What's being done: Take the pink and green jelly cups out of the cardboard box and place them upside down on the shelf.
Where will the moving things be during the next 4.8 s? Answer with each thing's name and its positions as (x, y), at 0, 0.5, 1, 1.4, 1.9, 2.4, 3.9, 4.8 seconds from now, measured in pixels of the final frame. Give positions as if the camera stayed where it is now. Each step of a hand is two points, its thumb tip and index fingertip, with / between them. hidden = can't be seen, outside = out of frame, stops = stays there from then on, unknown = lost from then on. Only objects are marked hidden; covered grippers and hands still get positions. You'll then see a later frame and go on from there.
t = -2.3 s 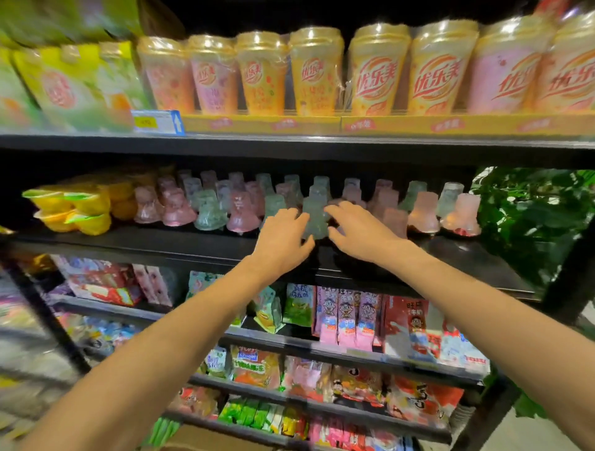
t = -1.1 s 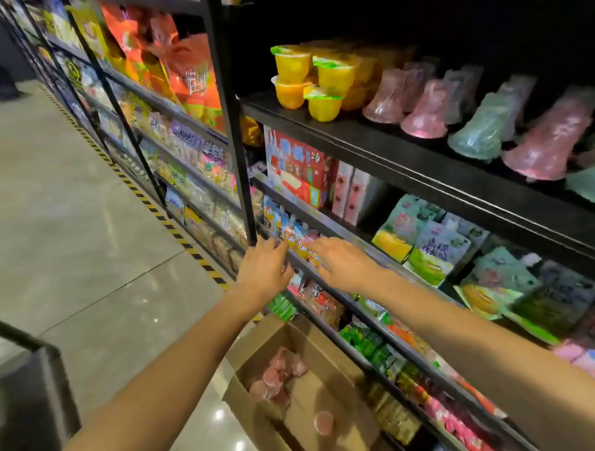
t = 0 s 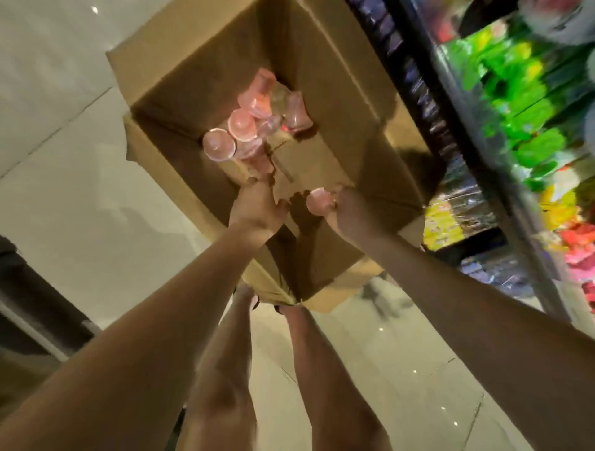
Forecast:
pink jelly cup: (320, 201) (314, 195) (309, 189) (295, 160) (280, 71) hidden hidden hidden

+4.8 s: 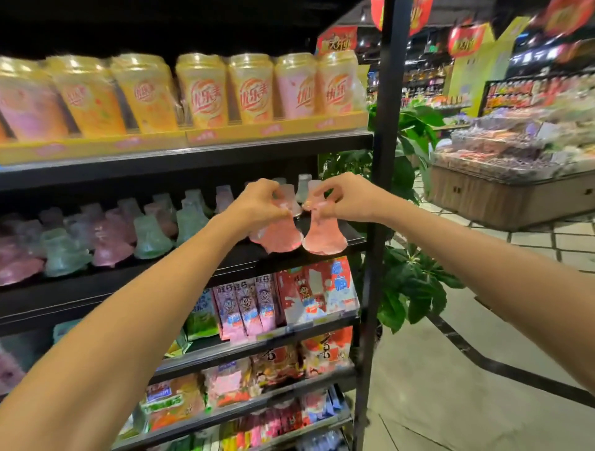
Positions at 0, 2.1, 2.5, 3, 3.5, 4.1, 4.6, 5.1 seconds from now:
pink jelly cup: (324, 230) (330, 219) (329, 221) (329, 221) (329, 221) hidden hidden hidden
pink jelly cup: (281, 229) (298, 214) (299, 213) (299, 213) (299, 213) hidden hidden hidden
left hand: (290, 213)/(284, 202) (301, 209)/(299, 205) (310, 200)/(302, 187) (302, 188)/(294, 176) (205, 260)/(190, 239) outside outside outside
right hand: (318, 212)/(313, 198) (327, 204)/(331, 205) (318, 202)/(319, 193) (309, 197)/(309, 191) (218, 258)/(207, 234) outside outside outside

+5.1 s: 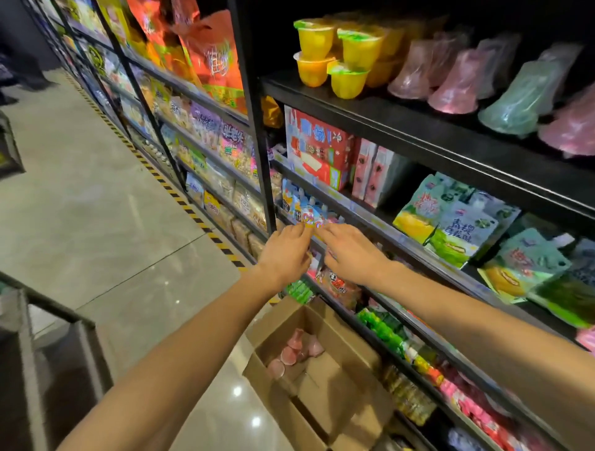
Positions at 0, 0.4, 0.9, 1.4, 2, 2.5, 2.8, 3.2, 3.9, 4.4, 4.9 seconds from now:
pink jelly cup: (296, 340) (296, 340) (296, 340) (296, 340) (300, 335) (299, 340) (292, 341) (280, 324) (223, 218) (187, 88) (266, 74)
pink jelly cup: (314, 347) (314, 347) (314, 347) (314, 347) (312, 344) (315, 352) (311, 353) (299, 323) (263, 200) (250, 85) (318, 79)
left hand: (308, 252)/(309, 229) (299, 297)/(302, 269) (293, 335)/(293, 317) (299, 351)/(293, 342) (302, 344)/(298, 340) (300, 346)/(294, 340) (297, 351)/(287, 342) (283, 326)/(275, 321) (234, 223)/(225, 210) (213, 95)/(197, 87) (288, 86)/(272, 80)
right hand: (328, 252)/(315, 227) (322, 284)/(308, 263) (327, 334)/(320, 320) (315, 349)/(314, 339) (310, 346)/(319, 341) (313, 353)/(320, 346) (309, 355)/(316, 344) (299, 327)/(302, 317) (259, 203)/(258, 173) (246, 79)/(247, 38) (313, 73)/(323, 36)

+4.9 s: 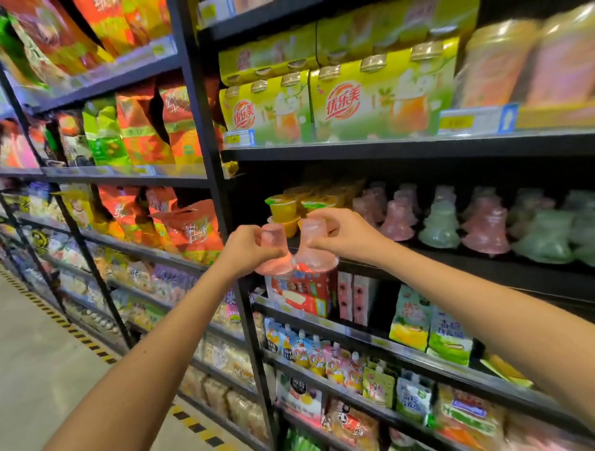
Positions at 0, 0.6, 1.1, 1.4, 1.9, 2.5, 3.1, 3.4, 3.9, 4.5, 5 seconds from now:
pink jelly cup: (274, 250) (351, 235) (357, 231) (356, 231) stops
pink jelly cup: (315, 246) (399, 239) (393, 243) (391, 240) stops
left hand: (286, 252)/(270, 249) (358, 236)/(345, 228) (368, 234)/(349, 226) (365, 234)/(348, 223) (362, 240)/(349, 220) (304, 251)/(301, 239) (225, 290)/(217, 275) (238, 330)/(229, 318) (282, 442)/(272, 431) outside outside
right hand: (308, 242)/(306, 216) (397, 236)/(396, 209) (391, 239)/(388, 215) (390, 236)/(387, 212) (390, 231)/(389, 205) (320, 248)/(311, 222) (240, 284)/(227, 256) (253, 326)/(239, 303) (305, 421)/(289, 408) outside outside

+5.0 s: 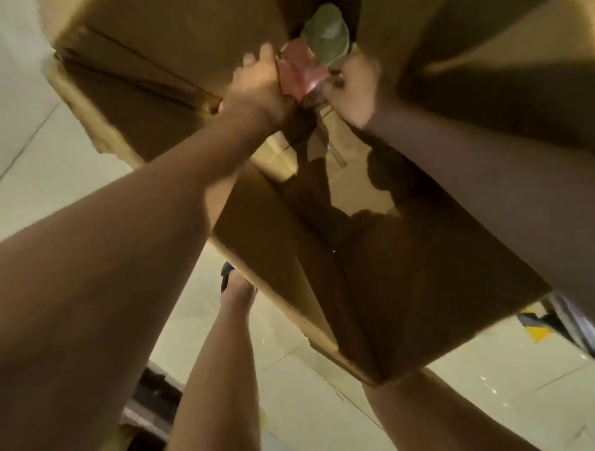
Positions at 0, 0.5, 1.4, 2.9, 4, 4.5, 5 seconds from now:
pink jelly cup: (301, 70) (298, 55) (338, 99) hidden hidden hidden hidden
left hand: (301, 90)/(268, 48) (297, 82)/(289, 69) (272, 117)/(263, 71) unknown
right hand: (323, 80)/(323, 80) (303, 75)/(321, 46) (331, 118)/(353, 80) unknown

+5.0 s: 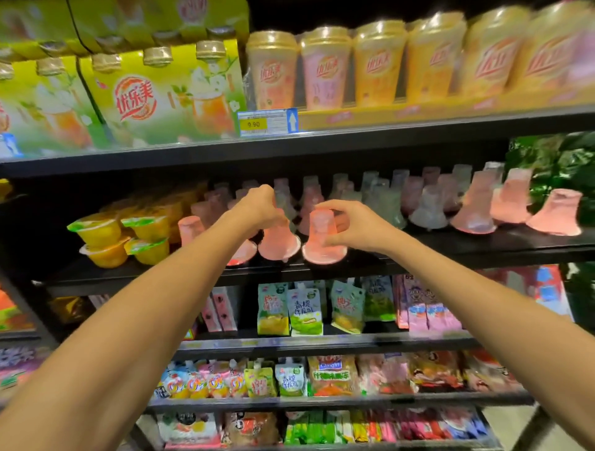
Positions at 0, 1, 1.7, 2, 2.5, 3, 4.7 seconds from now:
left hand: (287, 221)/(272, 212) (292, 217)/(277, 210) (284, 205)/(263, 209) (228, 208)/(204, 204) (35, 334)/outside outside unknown
right hand: (322, 243)/(315, 209) (328, 241)/(318, 212) (301, 203)/(300, 182) (239, 200)/(232, 177) (42, 312)/(21, 275) (92, 439)/(79, 413) unknown

